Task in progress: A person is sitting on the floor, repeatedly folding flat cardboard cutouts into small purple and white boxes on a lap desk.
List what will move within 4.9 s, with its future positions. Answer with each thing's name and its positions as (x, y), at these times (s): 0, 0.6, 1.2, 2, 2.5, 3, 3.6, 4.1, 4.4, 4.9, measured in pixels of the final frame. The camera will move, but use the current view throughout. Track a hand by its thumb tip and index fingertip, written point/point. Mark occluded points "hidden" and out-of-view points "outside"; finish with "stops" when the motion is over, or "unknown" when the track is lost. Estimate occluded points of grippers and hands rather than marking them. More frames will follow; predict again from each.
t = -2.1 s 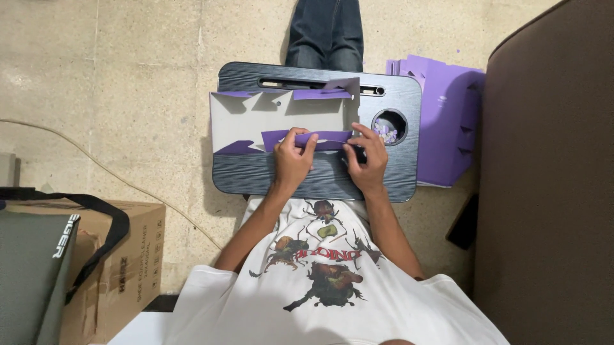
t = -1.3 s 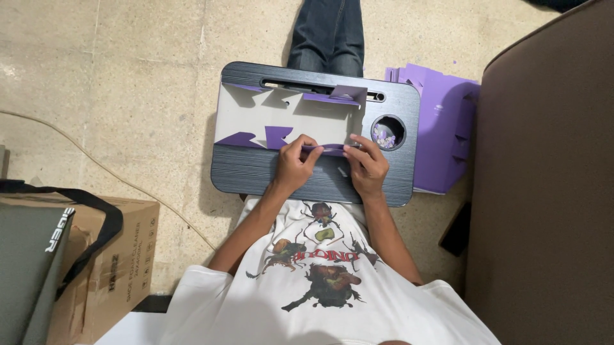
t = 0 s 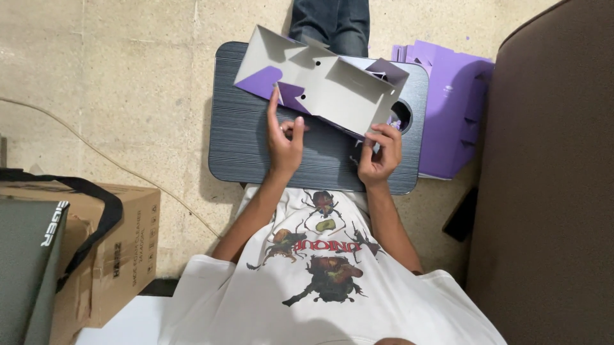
purple and white cardboard box: (321, 88) (309, 89) (336, 90) (335, 96) (323, 95) (315, 87) (322, 104) (336, 106) (341, 99) (347, 98)
left hand: (298, 119)/(274, 92) (308, 125)/(319, 116) (327, 132)/(333, 124) (300, 126)/(308, 131) (313, 121)/(307, 99) (340, 127)/(335, 94) (321, 146)/(316, 152) (333, 155)/(326, 139) (326, 143)/(324, 141) (326, 141)/(323, 143)
right hand: (370, 134)/(366, 134) (347, 139)/(346, 139) (343, 141)/(341, 141) (368, 126)/(389, 97) (330, 160)/(330, 139) (333, 145)/(331, 136) (340, 145)/(347, 134) (346, 138)/(356, 124) (346, 136)/(363, 116) (350, 131)/(360, 123)

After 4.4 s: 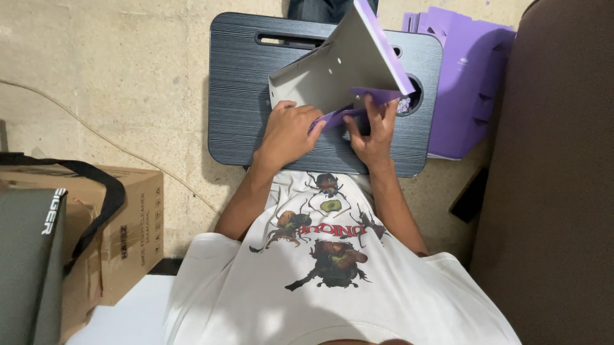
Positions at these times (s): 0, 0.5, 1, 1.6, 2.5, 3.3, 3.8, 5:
purple and white cardboard box: (341, 75) (346, 74) (321, 80) (332, 71) (319, 69) (318, 60) (319, 62) (347, 14)
left hand: (325, 123)/(322, 122) (324, 121)/(321, 124) (324, 137)/(315, 125) (324, 119)/(326, 121) (327, 121)/(325, 121) (338, 105)/(333, 107) (344, 103)/(333, 103) (320, 10)/outside
right hand: (346, 116)/(363, 94) (350, 110)/(360, 101) (340, 115)/(340, 112) (343, 116)/(345, 111) (355, 106)/(361, 86) (350, 106)/(356, 87) (347, 108)/(351, 92) outside

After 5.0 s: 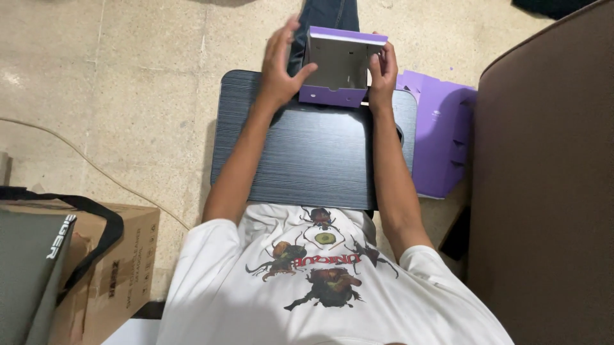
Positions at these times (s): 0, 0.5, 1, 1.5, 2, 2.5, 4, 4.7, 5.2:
purple and white cardboard box: (339, 67) (329, 78) (335, 86) (335, 85) (336, 87) (337, 87) (341, 74) (340, 70) (337, 66)
left hand: (317, 63)/(295, 20) (301, 56)/(303, 35) (297, 66)/(310, 46) (303, 64)/(308, 46) (302, 69)/(311, 48) (303, 73)/(313, 51) (313, 65)/(314, 42) (315, 71)/(315, 56) (317, 66)/(315, 61)
right hand: (374, 54)/(372, 38) (366, 71)/(362, 50) (380, 79)/(367, 57) (380, 78)/(368, 60) (382, 76)/(367, 57) (383, 76)/(366, 55) (377, 73)/(379, 46) (374, 81)/(368, 56) (363, 76)/(364, 74)

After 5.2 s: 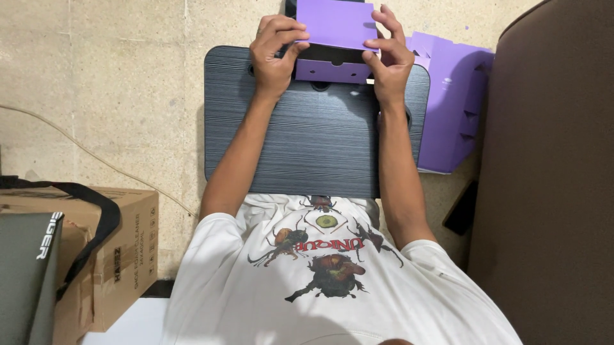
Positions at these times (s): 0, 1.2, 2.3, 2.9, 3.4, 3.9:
purple and white cardboard box: (334, 38) (332, 37) (338, 29) (340, 27) (341, 25) (342, 18)
left hand: (310, 40)/(308, 35) (298, 45)/(307, 40) (310, 37)/outside (312, 36)/(307, 3) (304, 30)/(300, 5) (316, 37)/(303, 4)
right hand: (364, 50)/(365, 46) (366, 49)/(364, 31) (370, 41)/outside (370, 43)/(392, 1) (369, 39)/(386, 8) (370, 34)/(391, 9)

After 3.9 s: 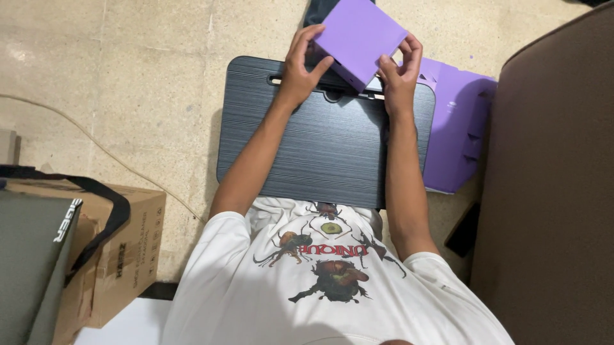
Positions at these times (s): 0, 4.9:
right hand: (383, 57)/(403, 36) (323, 81)/(324, 67)

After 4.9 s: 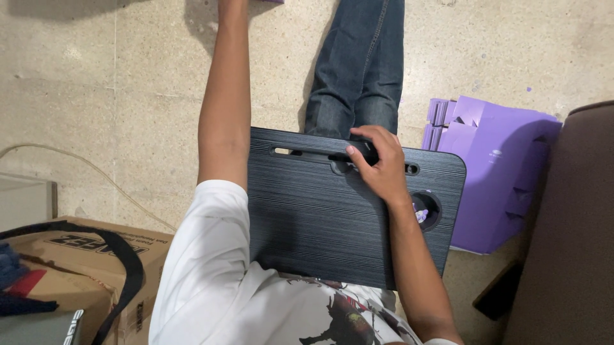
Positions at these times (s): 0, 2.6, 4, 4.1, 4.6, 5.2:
right hand: (348, 145)/(350, 129) (343, 144)/(343, 133) (453, 222)/(472, 202) (458, 222)/(473, 204) (444, 232)/(471, 212) (479, 232)/(478, 232)

